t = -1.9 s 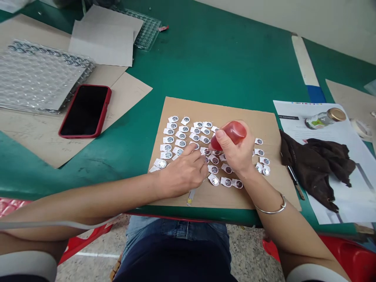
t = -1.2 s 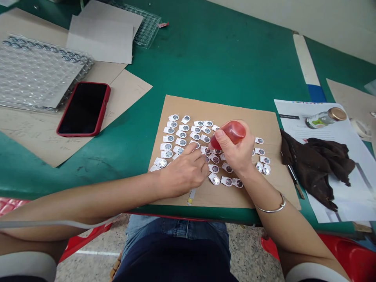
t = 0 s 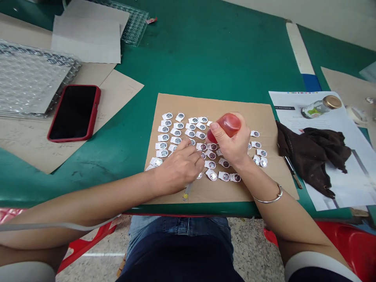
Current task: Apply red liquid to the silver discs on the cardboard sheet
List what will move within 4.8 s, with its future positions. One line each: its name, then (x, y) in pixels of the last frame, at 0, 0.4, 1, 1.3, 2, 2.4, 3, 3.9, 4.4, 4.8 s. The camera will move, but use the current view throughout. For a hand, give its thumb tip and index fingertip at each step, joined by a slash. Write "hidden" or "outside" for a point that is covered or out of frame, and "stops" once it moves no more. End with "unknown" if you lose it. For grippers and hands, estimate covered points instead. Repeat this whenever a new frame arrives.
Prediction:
red squeeze bottle: (224, 128) (225, 127) (225, 129) (234, 127) (227, 128) (225, 130) (225, 131) (224, 132) stops
thin metal tool with yellow end: (189, 186) (189, 184) (190, 177) (186, 168) (186, 167) (183, 161) (180, 156) (179, 149) (179, 147) (178, 146)
left hand: (202, 163)/(196, 167) (201, 160)/(193, 167) (199, 159)/(196, 165) (198, 157)/(198, 161) (199, 158)/(200, 160) (197, 156)/(199, 159) (197, 153)/(199, 156) (196, 151)/(198, 152) stops
right hand: (210, 126)/(220, 122) (209, 127)/(221, 123) (207, 130)/(220, 125) (218, 124)/(228, 123) (211, 128)/(222, 124) (208, 131)/(220, 125) (207, 132)/(219, 127) stops

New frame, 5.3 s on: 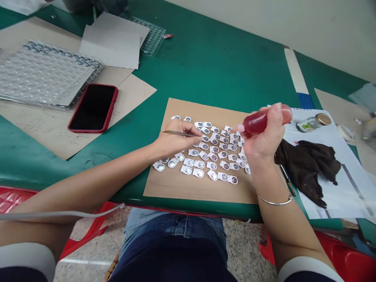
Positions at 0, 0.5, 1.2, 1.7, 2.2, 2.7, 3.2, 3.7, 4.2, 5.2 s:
red squeeze bottle: (263, 121) (244, 111) (236, 116) (227, 120) (225, 121) (225, 121) (226, 119) (227, 119) (228, 119) (234, 120)
thin metal tool with yellow end: (181, 134) (190, 139) (190, 149) (192, 165) (193, 168) (193, 168) (193, 168) (193, 167) (192, 165) (189, 149)
left hand: (201, 139)/(201, 138) (203, 138)/(202, 140) (201, 142)/(200, 147) (203, 146)/(200, 150) (202, 146)/(199, 151) (204, 147)/(200, 151) (202, 146)/(199, 151) (203, 147)/(199, 152) (204, 148)/(199, 151) (200, 143)/(201, 147)
right hand: (273, 106)/(262, 113) (242, 100)/(240, 106) (230, 107)/(231, 112) (216, 116)/(221, 119) (215, 117)/(219, 117) (216, 117)/(219, 116) (217, 116)/(220, 116) (218, 115)/(222, 117) (217, 115)/(222, 116) (222, 116)/(227, 114)

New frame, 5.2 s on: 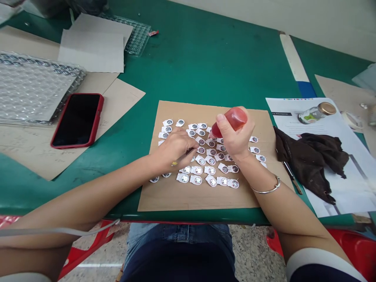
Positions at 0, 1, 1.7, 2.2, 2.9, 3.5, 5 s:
red squeeze bottle: (230, 122) (222, 125) (221, 127) (220, 127) (219, 128) (249, 113) (232, 102)
thin metal tool with yellow end: (184, 157) (180, 150) (180, 144) (179, 142) (179, 136) (177, 135) (188, 147)
left hand: (195, 149)/(197, 153) (195, 147)/(197, 149) (194, 145)/(196, 145) (194, 145)/(196, 145) (195, 143)/(196, 142) (194, 141)/(195, 139) (195, 140)/(195, 145)
right hand: (216, 119)/(221, 116) (208, 123)/(216, 122) (206, 125)/(214, 124) (206, 125)/(215, 124) (205, 126)/(213, 124) (256, 100)/(246, 108) (228, 89)/(226, 101)

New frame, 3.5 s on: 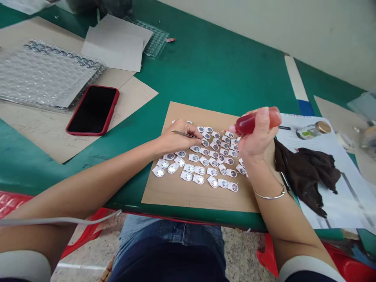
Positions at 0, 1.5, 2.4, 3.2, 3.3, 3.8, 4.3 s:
red squeeze bottle: (256, 121) (241, 110) (225, 118) (226, 117) stops
thin metal tool with yellow end: (186, 135) (194, 148) (194, 166) (194, 165) (194, 166) (194, 165) (194, 161)
left hand: (202, 142)/(203, 141) (202, 142)/(201, 146) stops
right hand: (263, 111)/(253, 117) (240, 98)/(235, 109) (215, 113)/(219, 116) (217, 113)/(221, 115) stops

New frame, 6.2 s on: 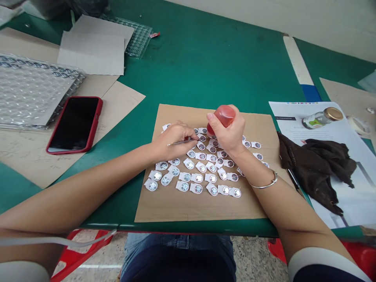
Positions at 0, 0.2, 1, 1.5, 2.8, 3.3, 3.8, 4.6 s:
red squeeze bottle: (222, 118) (222, 119) (220, 121) (220, 121) (253, 100) (245, 102) (241, 104) (222, 114)
thin metal tool with yellow end: (183, 142) (182, 141) (181, 138) (181, 134) (190, 128) (188, 135) (191, 143) (193, 163)
left hand: (197, 142)/(200, 143) (196, 142)/(199, 142) (195, 141)/(198, 141) (196, 140)/(198, 140) (203, 127)/(205, 129) (201, 134)/(201, 136) (199, 137)/(198, 143) (200, 142)/(197, 147)
right hand: (208, 116)/(216, 115) (208, 118)/(215, 116) (207, 119)/(215, 117) (206, 119)/(214, 118) (258, 81)/(249, 95) (249, 88)/(241, 101) (240, 91)/(235, 101) (209, 111)/(218, 111)

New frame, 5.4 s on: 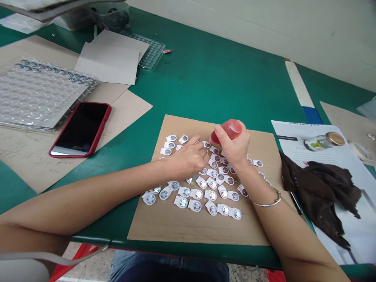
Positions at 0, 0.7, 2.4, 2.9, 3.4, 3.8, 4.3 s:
red squeeze bottle: (227, 132) (229, 130) (238, 132) (234, 131) (232, 132) stops
thin metal tool with yellow end: (194, 177) (194, 174) hidden hidden (192, 151) (190, 150) (191, 147)
right hand: (215, 127)/(223, 127) (216, 127)/(223, 125) (227, 125)/(234, 129) (221, 127)/(229, 128) (220, 128)/(228, 127) (218, 131)/(228, 129) (218, 131)/(227, 130)

